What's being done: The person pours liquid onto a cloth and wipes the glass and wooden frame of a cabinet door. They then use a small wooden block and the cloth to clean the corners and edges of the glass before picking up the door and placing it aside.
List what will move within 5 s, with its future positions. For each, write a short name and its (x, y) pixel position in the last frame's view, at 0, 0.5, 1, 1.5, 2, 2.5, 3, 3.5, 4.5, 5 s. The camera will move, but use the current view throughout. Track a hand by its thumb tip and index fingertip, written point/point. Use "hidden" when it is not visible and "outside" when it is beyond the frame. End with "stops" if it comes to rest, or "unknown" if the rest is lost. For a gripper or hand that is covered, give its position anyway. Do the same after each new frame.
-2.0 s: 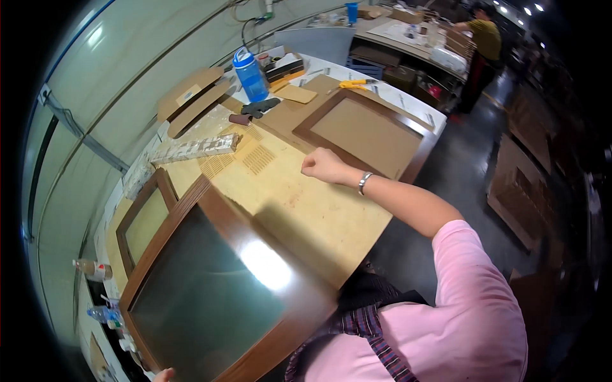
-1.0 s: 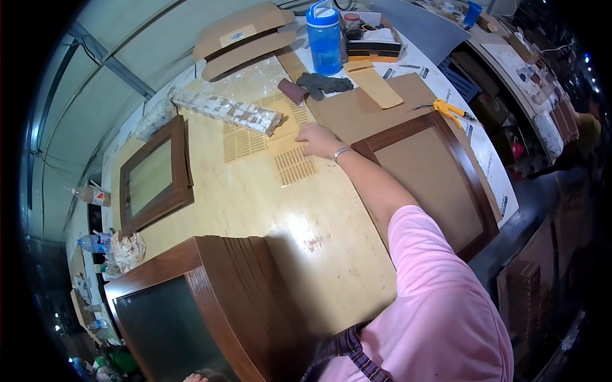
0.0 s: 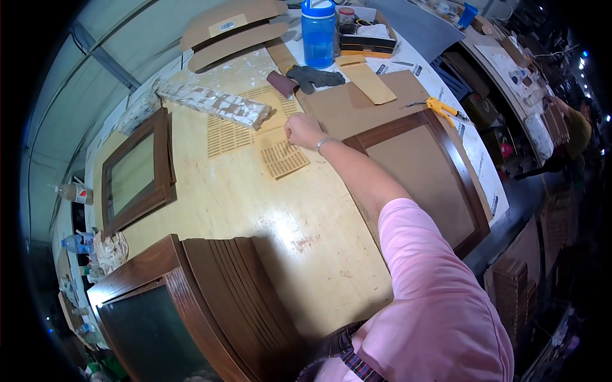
right hand: (293, 136)/(290, 138) (291, 136)/(288, 131) (296, 138)/(293, 134) (294, 137)/(294, 134) (295, 136)/(294, 137) (285, 134)/(281, 123) (276, 128)/(275, 127) (267, 160)/(263, 148) (265, 144)/(264, 141) (263, 141)/(264, 139)

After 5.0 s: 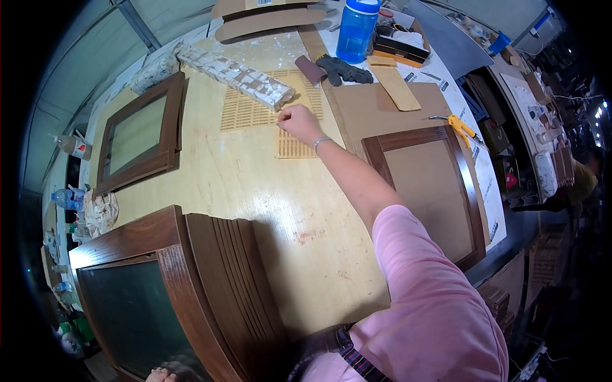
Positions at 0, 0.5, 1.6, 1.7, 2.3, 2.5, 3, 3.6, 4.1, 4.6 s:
left hand: outside/(174, 374) outside/(175, 374) outside/(174, 374) outside/(174, 374) (163, 378)/(157, 366) (254, 271)/(240, 246) (272, 133)/(273, 134) (271, 140)/(275, 136) (275, 141)/(279, 134) (276, 140)/(279, 135)
right hand: (281, 124)/(281, 122) (283, 128)/(282, 128) (284, 140)/(283, 133) (285, 140)/(283, 134) (283, 135)/(284, 132) stops

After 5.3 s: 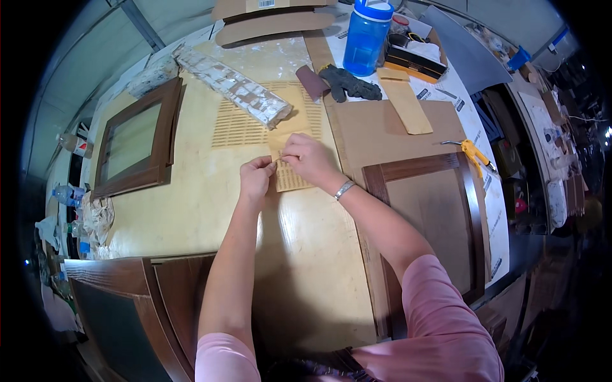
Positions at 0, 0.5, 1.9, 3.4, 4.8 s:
small yellow sticker sheet: (293, 165) (288, 148) hidden (319, 196) (303, 163)
small clear printed sticker: hidden hidden outside (353, 208) (336, 208)
second small clear printed sticker: hidden hidden outside (264, 181) (272, 144)
left hand: (273, 164)/(278, 159) (256, 165)/(254, 162) outside/(217, 376) (252, 190)/(251, 194) (275, 144)/(268, 163)
right hand: (285, 156)/(286, 156) (301, 160)/(300, 159) outside (373, 198)/(371, 200) (350, 203)/(348, 204)

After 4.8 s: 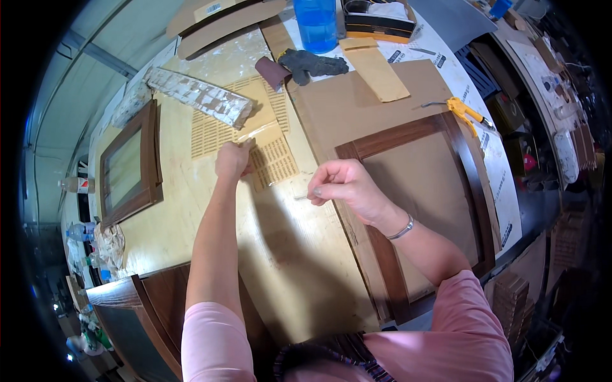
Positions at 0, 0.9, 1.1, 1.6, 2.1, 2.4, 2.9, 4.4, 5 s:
left hand: (250, 140)/(247, 161) (257, 147)/(238, 153) (256, 144)/(239, 153) (252, 141)/(242, 155) (253, 142)/(239, 154) (254, 144)/(237, 151) (246, 137)/(237, 147) (240, 146)/(238, 158) (263, 143)/(241, 145)

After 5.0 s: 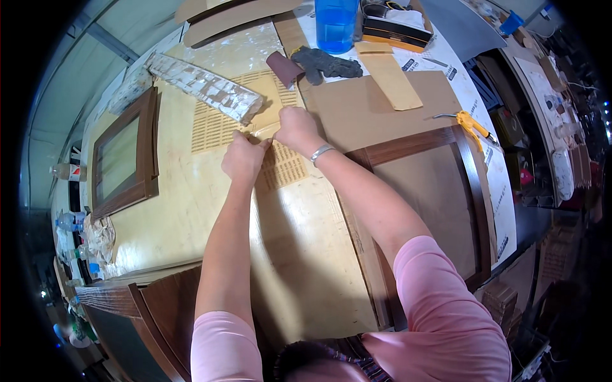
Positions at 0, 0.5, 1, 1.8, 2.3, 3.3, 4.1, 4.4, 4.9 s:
small clear printed sticker: hidden hidden hidden (196, 317) outside outside outside stops
left hand: (270, 142)/(246, 142) (271, 142)/(246, 141) (263, 131)/(244, 122) (218, 357)/(203, 335) outside outside outside stops
right hand: (283, 130)/(284, 125) (286, 131)/(288, 124) (286, 113)/(284, 103) (182, 283)/(197, 282) outside/(182, 370) outside outside outside outside

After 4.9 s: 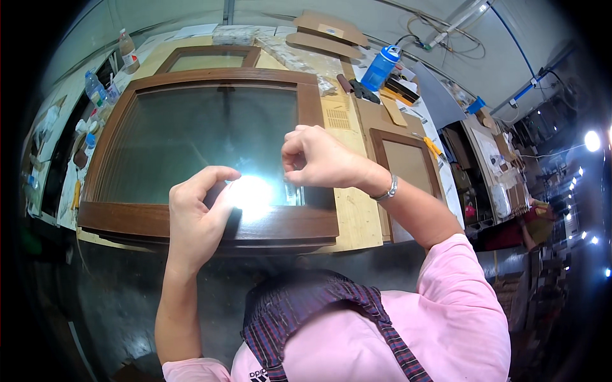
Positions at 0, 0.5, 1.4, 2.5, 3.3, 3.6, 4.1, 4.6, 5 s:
large wood-framed glass cabinet door: (199, 143) (199, 143) (199, 143) (199, 143) (199, 141) (205, 144) (222, 136) (233, 48) (220, 59)
left hand: (230, 183)/(233, 179) (253, 206)/(253, 181) (279, 235)/(281, 204) (274, 236)/(274, 204) (104, 189)/(93, 173) (107, 206)/(97, 182) (109, 151)/(109, 127) (86, 108)/(81, 84) (94, 136)/(98, 136)
right hand: (290, 176)/(298, 172) (291, 175)/(300, 168) (284, 167)/(302, 140) (274, 172)/(278, 140) (302, 136)/(327, 134) (320, 134)/(333, 143) (344, 95)/(353, 100) (397, 52)/(387, 56) (397, 58)/(389, 61)

